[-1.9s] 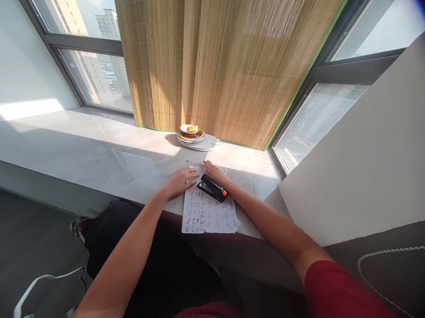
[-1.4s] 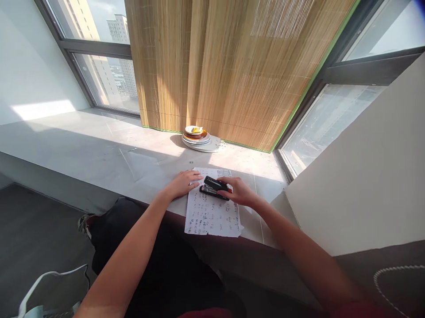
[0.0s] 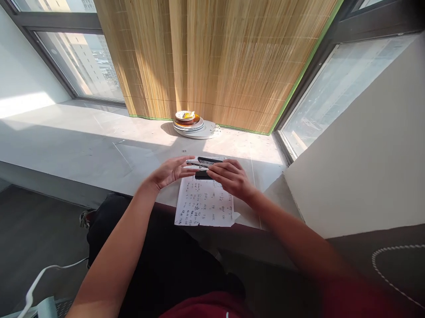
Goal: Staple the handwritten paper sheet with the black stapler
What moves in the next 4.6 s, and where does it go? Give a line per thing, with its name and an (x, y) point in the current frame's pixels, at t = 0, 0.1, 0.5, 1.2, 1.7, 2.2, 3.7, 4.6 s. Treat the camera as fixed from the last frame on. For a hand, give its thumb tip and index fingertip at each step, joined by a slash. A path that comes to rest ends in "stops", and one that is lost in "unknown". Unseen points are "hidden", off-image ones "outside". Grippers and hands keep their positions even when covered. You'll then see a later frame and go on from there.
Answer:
black stapler: (209, 168) (208, 172) (214, 165) (209, 175) stops
small strip of staples: hidden hidden hidden hidden (219, 159) hidden (231, 154) (231, 154)
left hand: (190, 159)/(198, 157) (192, 161)/(199, 161) (188, 164)/(192, 163) (204, 179)/(205, 162) (186, 161)/(196, 162) (182, 158)/(187, 152) (189, 156)/(184, 156) (196, 176)/(195, 172)
right hand: (215, 177)/(205, 175) (213, 180)/(202, 180) (219, 169)/(212, 165) (202, 187)/(196, 180) (222, 161)/(218, 160) (237, 162)/(231, 158) (218, 168)/(212, 166) (209, 176)/(206, 170)

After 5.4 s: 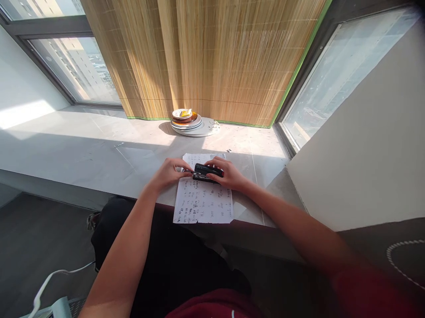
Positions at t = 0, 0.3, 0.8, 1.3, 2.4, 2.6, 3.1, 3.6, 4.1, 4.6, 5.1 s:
black stapler: (208, 173) (208, 173) (208, 173) (208, 173) (208, 173) (208, 173) (209, 173) (211, 169) (213, 164) (242, 164) (240, 168)
left hand: (194, 175)/(193, 171) (192, 171)/(191, 172) (185, 158)/(183, 156) (193, 175)/(194, 172) (195, 179)/(192, 177) (194, 176)/(191, 175) (193, 176)/(190, 175) (193, 171)/(193, 173) (198, 166)/(199, 161) (206, 181)/(210, 176) (214, 191)/(228, 184)

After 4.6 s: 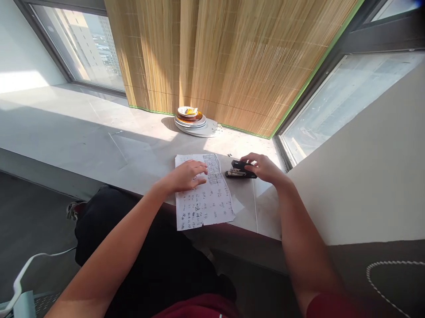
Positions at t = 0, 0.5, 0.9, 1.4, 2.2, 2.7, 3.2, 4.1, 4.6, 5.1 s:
black stapler: (242, 170) (240, 173) (237, 176) (233, 177) (229, 179) (239, 163) (212, 175) (189, 173) (210, 175) (208, 177)
left hand: (205, 182)/(209, 178) (212, 193)/(226, 188) (212, 194)/(227, 188) (213, 195)/(229, 188) (212, 195)/(228, 190) (204, 171)/(211, 169) (173, 146)/(178, 155) (167, 144)/(172, 152) (192, 170)/(196, 167) (188, 165)/(195, 165)
right hand: (244, 165)/(240, 164) (238, 174)/(229, 170) (235, 177)/(226, 174) (229, 179)/(222, 176) (225, 182)/(219, 181) (235, 167)/(239, 167) (210, 180)/(214, 179) (191, 160)/(193, 150) (208, 170)/(209, 167) (220, 175)/(209, 170)

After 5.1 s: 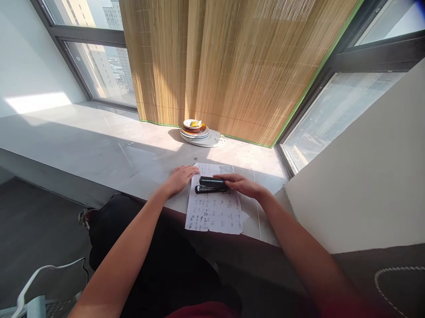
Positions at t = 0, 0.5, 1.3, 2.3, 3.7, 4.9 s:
black stapler: (212, 185) (209, 186) (213, 175) hidden (211, 179) (213, 185)
left hand: (194, 173)/(200, 173) (190, 169)/(197, 170) (191, 169)/(196, 167) (210, 172)/(216, 167) (196, 168)/(194, 164) (204, 182)/(203, 175)
right hand: (223, 182)/(213, 177) (218, 189)/(209, 175) (219, 178)/(211, 173) (210, 182)/(202, 182) (209, 179)/(206, 172) (209, 187)/(206, 176)

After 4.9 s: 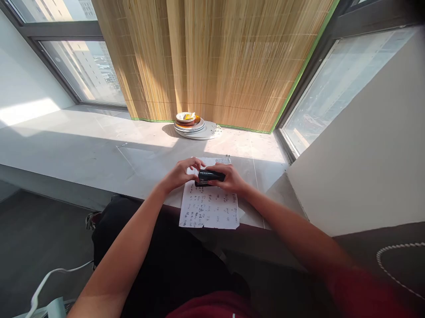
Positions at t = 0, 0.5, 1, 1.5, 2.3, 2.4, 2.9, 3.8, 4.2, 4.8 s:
black stapler: (211, 178) (239, 166) (230, 177) (226, 178) (223, 179) (227, 178) (189, 172) (210, 177) stops
handwritten paper sheet: (209, 195) (199, 191) (196, 190) (195, 190) (194, 191) (194, 191) (207, 198) stops
left hand: (201, 175)/(200, 169) (200, 181)/(203, 176) (210, 196)/(223, 190) (211, 197)/(223, 190) (210, 195)/(223, 188) (210, 196)/(223, 189) (176, 154)/(173, 168) (180, 155)/(177, 168) (192, 171)/(196, 169) (188, 170)/(198, 166)
right hand: (207, 180)/(202, 169) (237, 169)/(235, 163) (228, 183)/(221, 175) (224, 181)/(216, 178) (224, 181)/(215, 177) (226, 177)/(220, 171) (191, 171)/(191, 167) (195, 162)/(191, 154) (201, 150)/(199, 152) (222, 181)/(209, 173)

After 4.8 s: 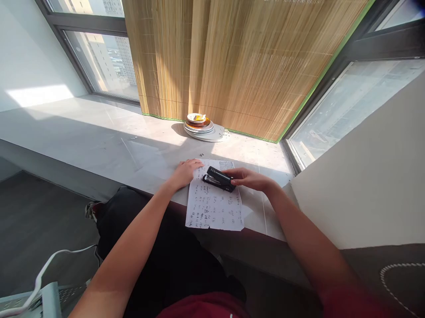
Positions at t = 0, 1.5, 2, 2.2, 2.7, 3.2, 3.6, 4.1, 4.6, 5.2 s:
black stapler: (219, 179) (216, 175) (213, 180) (219, 178) (219, 178) (213, 175) stops
small strip of staples: hidden (199, 166) hidden hidden hidden (232, 158) stops
left hand: (195, 169)/(204, 166) (198, 149)/(208, 152) (211, 158)/(225, 154) (201, 149)/(205, 145) (193, 158)/(196, 160) (199, 157)/(196, 154) (199, 159)/(199, 161) (201, 161)/(202, 160) (207, 175)/(209, 171) (203, 174)/(203, 172)
right hand: (230, 183)/(216, 174) (210, 173)/(207, 165) (215, 168)/(209, 171) (237, 157)/(233, 159) (240, 158)/(234, 155) (210, 180)/(209, 173) (211, 178)/(213, 176) stops

